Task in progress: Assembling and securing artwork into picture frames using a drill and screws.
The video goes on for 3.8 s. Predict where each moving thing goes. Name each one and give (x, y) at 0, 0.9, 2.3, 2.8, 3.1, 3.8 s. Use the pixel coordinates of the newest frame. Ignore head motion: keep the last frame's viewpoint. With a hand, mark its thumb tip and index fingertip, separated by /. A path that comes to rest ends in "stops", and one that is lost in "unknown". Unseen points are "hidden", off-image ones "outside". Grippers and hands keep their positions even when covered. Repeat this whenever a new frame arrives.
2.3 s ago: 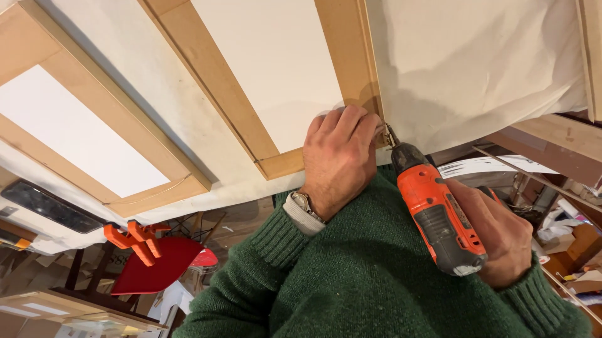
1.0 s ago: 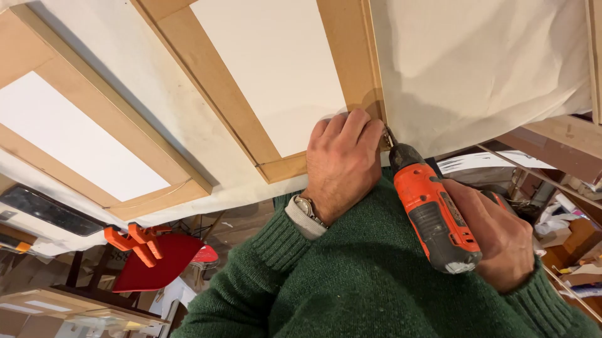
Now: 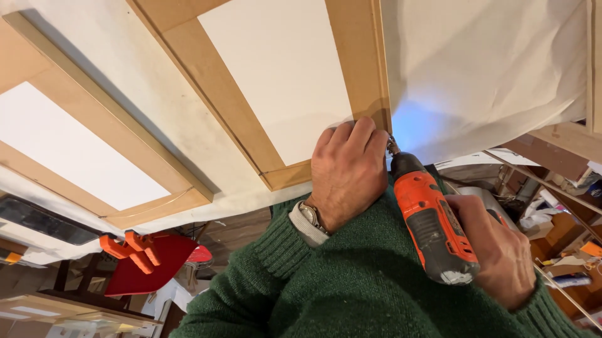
orange and black cordless drill: (431, 218) (439, 214) (525, 198) (530, 94) stops
wooden frame with pink artwork: (277, 80) (283, 80) (288, 110) (308, 168) (302, 181) (287, 182)
left hand: (380, 146)/(379, 141) (382, 145)/(379, 147) (294, 181)/(283, 167) (276, 224)/(239, 185) (272, 225)/(225, 188) (274, 229)/(211, 199)
right hand: (441, 238)/(450, 200) (446, 229)/(455, 197) (505, 221)/(532, 173) (436, 207)/(431, 191) (386, 195)/(387, 178) (281, 212)/(285, 196)

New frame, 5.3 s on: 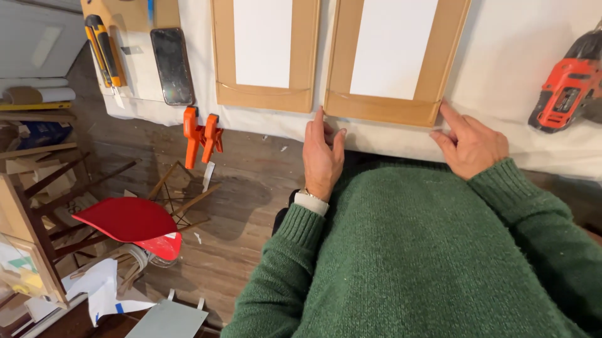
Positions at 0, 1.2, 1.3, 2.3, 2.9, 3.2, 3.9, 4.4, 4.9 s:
wooden frame with pink artwork: (393, 47) (384, 22) (385, 21) (360, 9) outside outside (238, 8) (236, 6) outside
left hand: (342, 132)/(321, 106) (328, 58)/(314, 27) (328, 54)/(311, 21) (294, 31)/(291, 10) outside outside outside outside outside
right hand: (435, 138)/(441, 100) (430, 66)/(442, 52) (428, 61)/(440, 49) (411, 40)/(426, 39) outside (305, 18)/(305, 18) (262, 17)/(271, 18) (257, 23)/(272, 13) (259, 15)/(270, 4)

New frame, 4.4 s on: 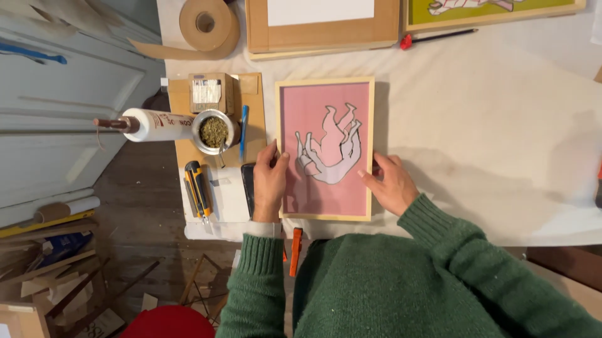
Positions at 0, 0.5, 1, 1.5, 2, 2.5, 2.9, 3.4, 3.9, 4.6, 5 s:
orange and black cordless drill: (599, 183) (599, 183) (599, 183) (599, 183) (599, 183) (599, 183) (599, 183) (599, 183) (599, 183) outside outside
wooden frame with pink artwork: (325, 150) (324, 140) (322, 135) (354, 122) stops
wooden frame with green Picnic artwork: (494, 10) (494, 10) (494, 10) (494, 10) outside outside (572, 28) (487, 181) (474, 186) (465, 178) (465, 178)
left hand: (287, 154)/(277, 141) (288, 146)/(274, 136) (289, 144)/(281, 138) (398, 87)/(384, 70) outside outside (508, 65)/(509, 44) (437, 217)/(419, 186) (439, 220)/(418, 194) (422, 201)/(400, 192) (430, 196)/(405, 187)
right hand: (362, 174)/(367, 159) (363, 167)/(366, 153) (364, 164)/(370, 146) (506, 109)/(502, 98) outside outside outside (582, 204)/(590, 185) (593, 212)/(594, 199) outside outside

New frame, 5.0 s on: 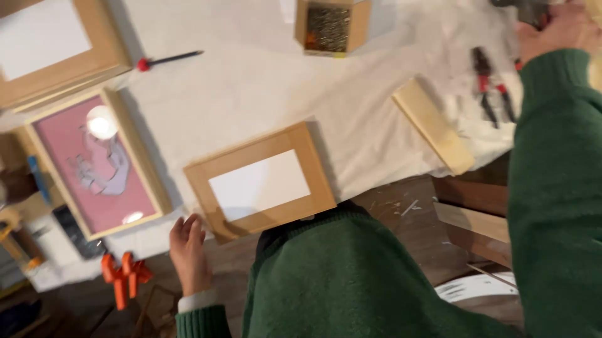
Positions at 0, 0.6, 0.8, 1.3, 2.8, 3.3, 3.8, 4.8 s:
wooden frame with green Picnic artwork: (260, 183) (263, 182) (259, 181) (251, 180) (267, 185) (267, 186) (268, 185) (270, 172)
pale wooden sanding block: (433, 125) (433, 125) (433, 125) hidden hidden hidden (321, 199) (302, 232)
left hand: (194, 222)/(182, 217) (200, 204)/(195, 199) (187, 172)/(181, 165) (207, 143)/(200, 120) (234, 159)/(233, 135) (231, 158)/(234, 146) (241, 153)/(236, 148) (230, 139)/(229, 138)
right hand: (532, 21)/(554, 10) (321, 185)/(323, 166) (318, 208)/(320, 194) (281, 253)/(294, 235) (354, 195)/(361, 189) unknown

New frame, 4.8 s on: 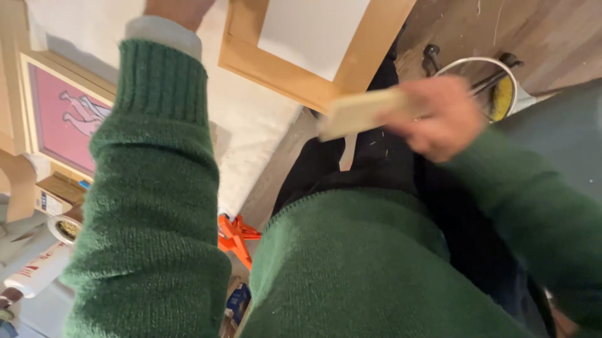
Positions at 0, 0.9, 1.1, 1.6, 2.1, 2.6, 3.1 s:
wooden frame with green Picnic artwork: (310, 38) (304, 39) (338, 58) (380, 117) (376, 135) (350, 86) (336, 65)
pale wooden sanding block: (376, 110) hidden hidden outside hidden hidden hidden
left hand: (224, 13)/(224, 12) (227, 9)/outside (238, 68)/(226, 46) (310, 198)/(280, 176) (296, 120)/(259, 83) outside (245, 4)/outside
right hand: (415, 105)/(392, 95) (529, 39)/(534, 36) outside (463, 33)/(483, 11) (462, 172)/(460, 152) (377, 198)/(372, 202) outside

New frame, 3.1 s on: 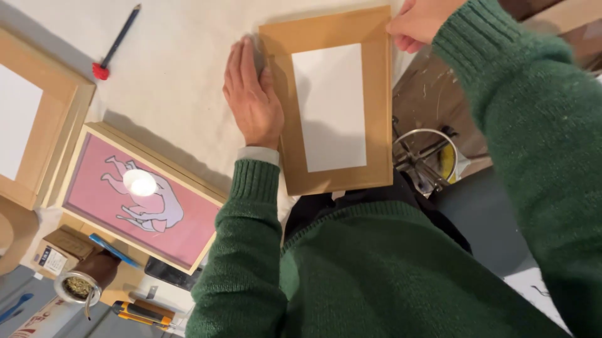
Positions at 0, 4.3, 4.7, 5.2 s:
wooden frame with green Picnic artwork: (329, 105) hidden (330, 117) (326, 159)
pale wooden sanding block: hidden (400, 171) (501, 165) outside
right hand: (390, 20)/(399, 33) (415, 174)/(404, 173) (510, 184)/(509, 167) outside

